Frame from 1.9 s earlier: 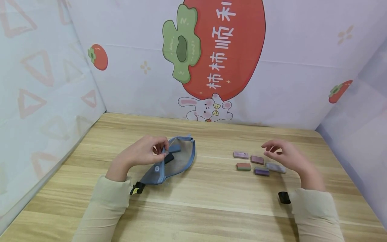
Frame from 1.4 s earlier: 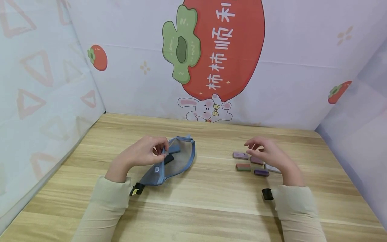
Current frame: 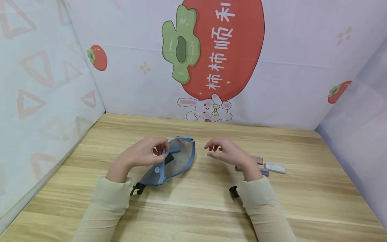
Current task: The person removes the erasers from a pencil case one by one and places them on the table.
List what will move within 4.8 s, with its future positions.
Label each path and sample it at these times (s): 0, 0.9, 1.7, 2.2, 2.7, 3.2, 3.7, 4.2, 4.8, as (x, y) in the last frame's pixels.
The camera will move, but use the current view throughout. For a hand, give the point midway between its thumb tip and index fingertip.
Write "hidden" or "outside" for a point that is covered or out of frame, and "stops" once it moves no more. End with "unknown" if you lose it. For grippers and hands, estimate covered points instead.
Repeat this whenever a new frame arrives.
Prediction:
right hand: (206, 152) (186, 155) (174, 158) (172, 159) (171, 160) (171, 160) (172, 162) stops

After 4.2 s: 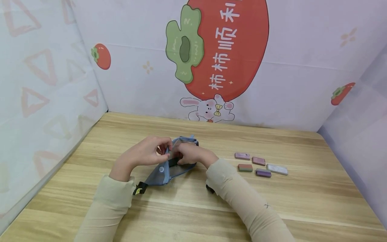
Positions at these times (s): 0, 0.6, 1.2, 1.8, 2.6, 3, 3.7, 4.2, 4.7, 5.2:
black eraser: (174, 162) (173, 163) (174, 163) (176, 162) (180, 161) (183, 162) (192, 161) (197, 161) (203, 163) (210, 164)
right hand: (174, 162) (175, 163) (176, 162) (179, 163) (183, 162) (186, 162) (195, 162) (201, 163) (206, 164) (213, 165)

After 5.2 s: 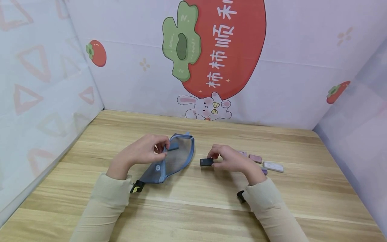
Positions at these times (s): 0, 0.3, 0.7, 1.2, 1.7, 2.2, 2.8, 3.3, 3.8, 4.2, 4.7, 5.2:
black eraser: (207, 162) (210, 162) (214, 164) (222, 166) (226, 168) (230, 171) (232, 175) stops
right hand: (210, 163) (213, 164) (218, 167) (226, 168) (231, 170) (235, 172) (236, 177) (237, 178) (238, 179) (235, 175) (217, 162) (196, 153)

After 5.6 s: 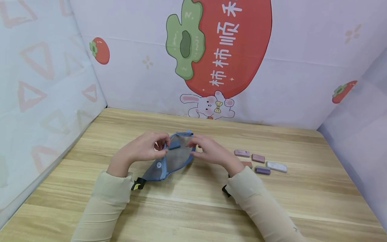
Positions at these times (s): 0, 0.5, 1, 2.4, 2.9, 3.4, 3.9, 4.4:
blue eraser: (175, 145) (175, 145) (175, 145) (176, 150) (177, 154) (178, 156) stops
right hand: (188, 151) (178, 151) (175, 151) (173, 152) (173, 156) (175, 158) stops

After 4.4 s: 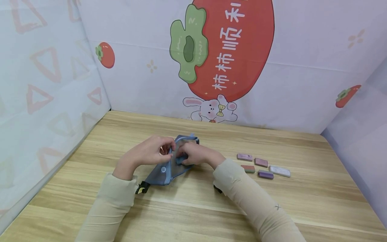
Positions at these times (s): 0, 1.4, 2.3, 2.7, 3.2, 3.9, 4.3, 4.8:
blue eraser: (182, 159) (190, 159) (196, 164) (200, 166) (207, 168) (217, 169) (223, 171) (231, 172)
right hand: (179, 161) (186, 162) (193, 168) (196, 168) (203, 170) (213, 172) (219, 173) (227, 175)

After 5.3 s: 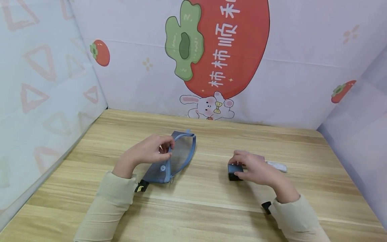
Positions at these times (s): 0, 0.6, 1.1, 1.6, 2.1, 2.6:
blue eraser: (235, 169) (245, 170) (253, 174) (254, 177) (254, 179) (254, 180)
left hand: (171, 153) (171, 153) (171, 153) (172, 154) (173, 155) (180, 160)
right hand: (233, 171) (243, 172) (250, 177) (252, 180) (251, 183) (252, 184)

